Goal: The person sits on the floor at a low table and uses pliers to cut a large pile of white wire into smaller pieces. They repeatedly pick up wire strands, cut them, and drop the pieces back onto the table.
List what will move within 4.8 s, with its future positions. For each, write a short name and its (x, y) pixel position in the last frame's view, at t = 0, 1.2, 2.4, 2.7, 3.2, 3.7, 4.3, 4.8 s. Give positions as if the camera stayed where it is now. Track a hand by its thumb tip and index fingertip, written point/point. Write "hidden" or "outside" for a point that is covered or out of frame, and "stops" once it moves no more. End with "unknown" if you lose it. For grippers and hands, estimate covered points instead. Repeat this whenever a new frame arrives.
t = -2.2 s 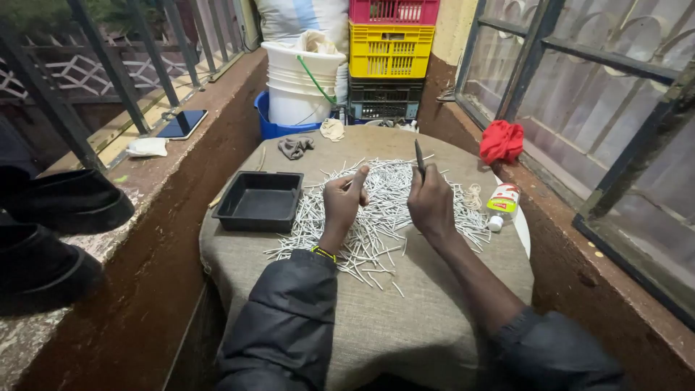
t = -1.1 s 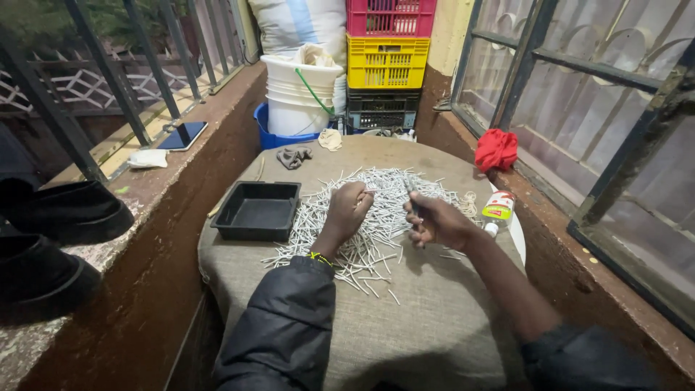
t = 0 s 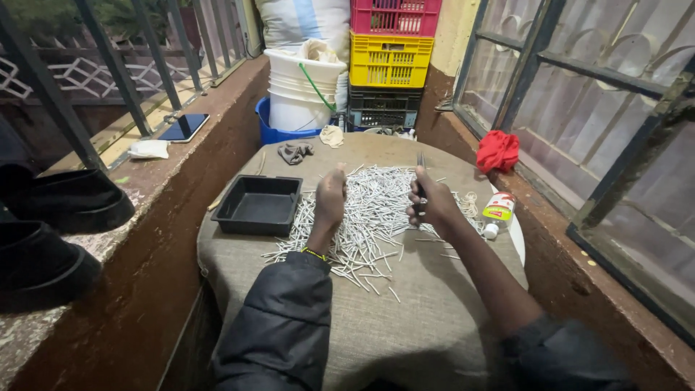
dark needle-nose pliers: (420, 176) (393, 198) (394, 198) (392, 198) (392, 198) (387, 198) (403, 195) (400, 196)
left hand: (339, 168)/(344, 187) (377, 197)/(379, 202) (390, 205)/(386, 205) (388, 203)/(385, 201) (389, 202)/(385, 206) (381, 198)/(380, 203) (378, 189)/(385, 196) (378, 193)/(384, 203)
right hand: (418, 165)/(412, 192) (388, 205)/(394, 221) (384, 207)/(390, 222) (382, 210)/(388, 219) (381, 204)/(389, 223) (387, 214)/(386, 219) (395, 203)/(385, 195) (388, 200)/(392, 229)

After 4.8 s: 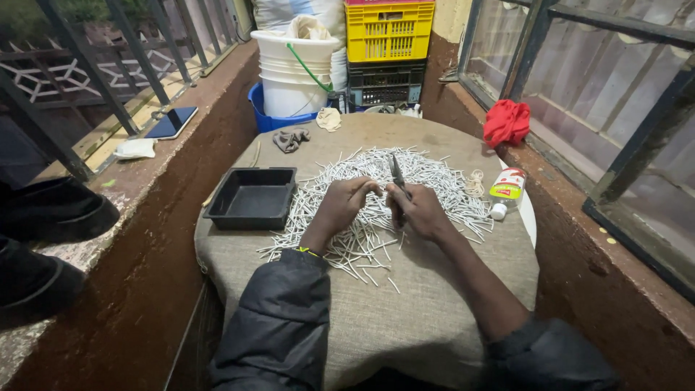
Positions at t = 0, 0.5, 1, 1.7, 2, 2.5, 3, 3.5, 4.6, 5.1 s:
dark needle-nose pliers: (399, 180) (392, 180) (388, 182) (389, 181) (386, 182) (427, 169) (431, 167) (426, 171) (430, 175) (402, 194)
left hand: (375, 178)/(382, 189) (366, 178)/(369, 198) (354, 172)/(364, 187) (388, 190)/(383, 179) (375, 181)/(374, 183) (319, 171)/(322, 173) (334, 228)/(340, 205) (339, 179)/(338, 174) (369, 161)/(381, 163) (351, 146)/(350, 144)
right hand: (386, 185)/(392, 215) (379, 185)/(384, 209) (381, 193)/(387, 196) (385, 195)/(395, 198) (397, 202)/(390, 182) (424, 175)/(414, 160) (429, 172)/(419, 163) (424, 180)/(411, 174) (423, 180)/(411, 173) (393, 193)/(376, 193)

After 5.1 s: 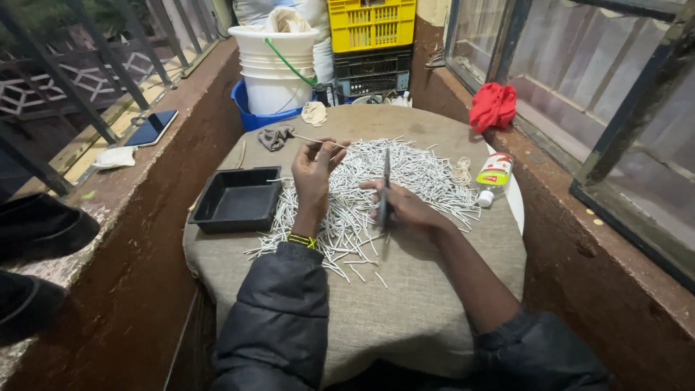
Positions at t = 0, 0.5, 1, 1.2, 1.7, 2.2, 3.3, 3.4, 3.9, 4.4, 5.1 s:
dark needle-nose pliers: (384, 189) (391, 191) (394, 187) (392, 188) (395, 175) (394, 174) (377, 180) (379, 180) (377, 175) (376, 182) (375, 182)
white wire strand: (317, 141) (334, 164) (337, 163) (337, 163) (343, 167) (327, 165) (364, 183) (363, 182) (366, 173) (369, 183) hidden
left hand: (330, 143)/(329, 141) (352, 153)/(344, 152) (355, 154)/(346, 153) (355, 153)/(346, 152) (361, 158)/(354, 157) (346, 152)/(337, 154) (383, 181)/(374, 176) (379, 179)/(370, 175) (372, 168)/(375, 180) (374, 182)/(377, 191) (365, 175)/(371, 186)
right hand: (375, 189)/(359, 189) (369, 183)/(359, 193) (378, 189)/(360, 176) (382, 187)/(361, 176) (376, 181)/(376, 205) (390, 168)/(393, 193) (368, 208)/(378, 194) (370, 210)/(380, 182) (376, 197)/(373, 185) (383, 202)/(376, 192) (355, 202)/(371, 212)

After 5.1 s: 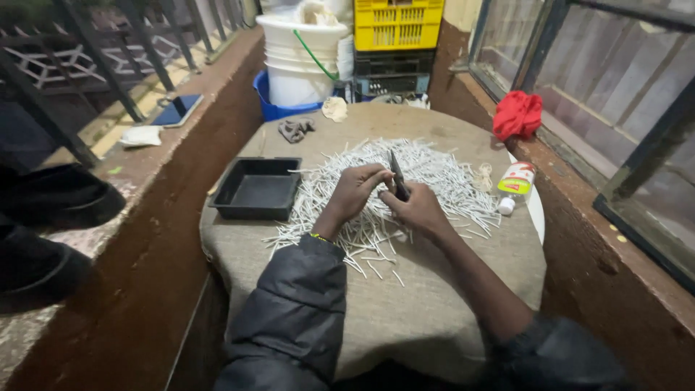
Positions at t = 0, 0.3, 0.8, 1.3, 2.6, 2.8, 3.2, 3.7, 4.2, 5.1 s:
left hand: (389, 171)/(394, 183) (381, 162)/(386, 177) (389, 166)/(389, 181) (378, 163)/(381, 180) (373, 160)/(375, 178) (374, 163)/(377, 180) (372, 158)/(375, 176) (341, 156)/(345, 160) (383, 185)/(392, 170) (357, 155)/(368, 147)
right hand: (377, 198)/(391, 209) (377, 189)/(385, 209) (379, 188)/(385, 208) (383, 194)/(390, 197) (394, 185)/(388, 197) (402, 189)/(404, 192) (392, 187)/(395, 195) (392, 193)/(389, 201) (389, 203)/(387, 211) (402, 196)/(401, 213)

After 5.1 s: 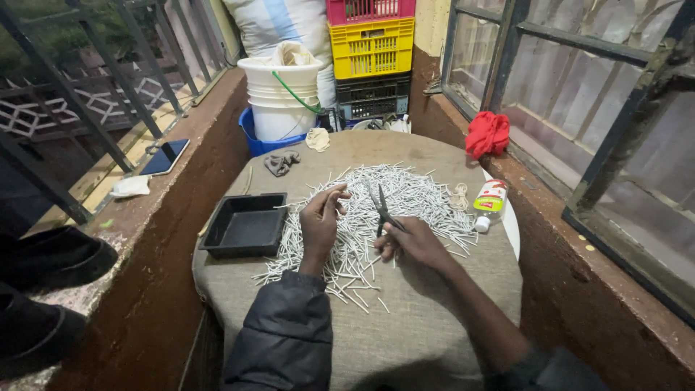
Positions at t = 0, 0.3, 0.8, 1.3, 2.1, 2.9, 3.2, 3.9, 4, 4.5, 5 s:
dark needle-nose pliers: (383, 213) (379, 207) (374, 214) (376, 210) (375, 209) (377, 211) (385, 213) (388, 216) (388, 210) (405, 205) (390, 205)
left hand: (333, 192)/(344, 184) (352, 197)/(363, 192) (356, 201)/(366, 197) (365, 212)/(369, 213) (360, 205)/(367, 213) (363, 208)/(371, 215) (354, 203)/(364, 211) (358, 204)/(368, 214) (355, 205)/(366, 213) (354, 202)/(364, 210) (363, 205)/(371, 214)
right hand: (379, 226)/(381, 242) (376, 215)/(377, 232) (369, 216)/(364, 223) (360, 229)/(370, 238) (372, 219)/(382, 232) (379, 226)/(391, 232) (394, 232)/(400, 230) (377, 220)/(368, 229) (379, 214)/(373, 227) (402, 225)/(408, 239) (381, 211)/(386, 225)

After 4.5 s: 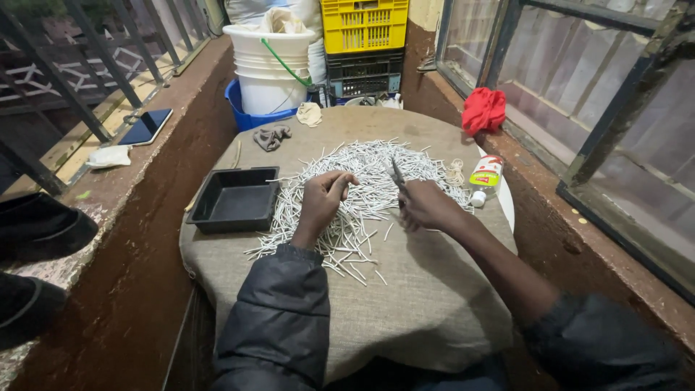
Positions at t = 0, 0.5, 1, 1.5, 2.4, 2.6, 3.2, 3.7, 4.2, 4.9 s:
dark needle-nose pliers: (400, 180) (386, 178) (387, 183) (375, 171) (382, 181) (380, 181) (370, 174) (374, 183) (377, 193) (425, 191)
left hand: (349, 175)/(359, 183) (358, 178)/(366, 187) (356, 179)/(364, 190) (367, 182)/(361, 201) (361, 182)/(364, 203) (360, 181)/(362, 202) (353, 182)/(354, 198) (338, 168)/(349, 176) (370, 187)/(364, 191) (351, 154)/(347, 163)
right hand: (396, 200)/(402, 215) (377, 183)/(381, 199) (377, 192)/(381, 211) (389, 181)/(391, 189) (365, 193)/(371, 204) (365, 193)/(371, 203) (381, 188)/(379, 187) (365, 191)/(365, 199) (366, 204)/(371, 218) (409, 196)/(405, 215)

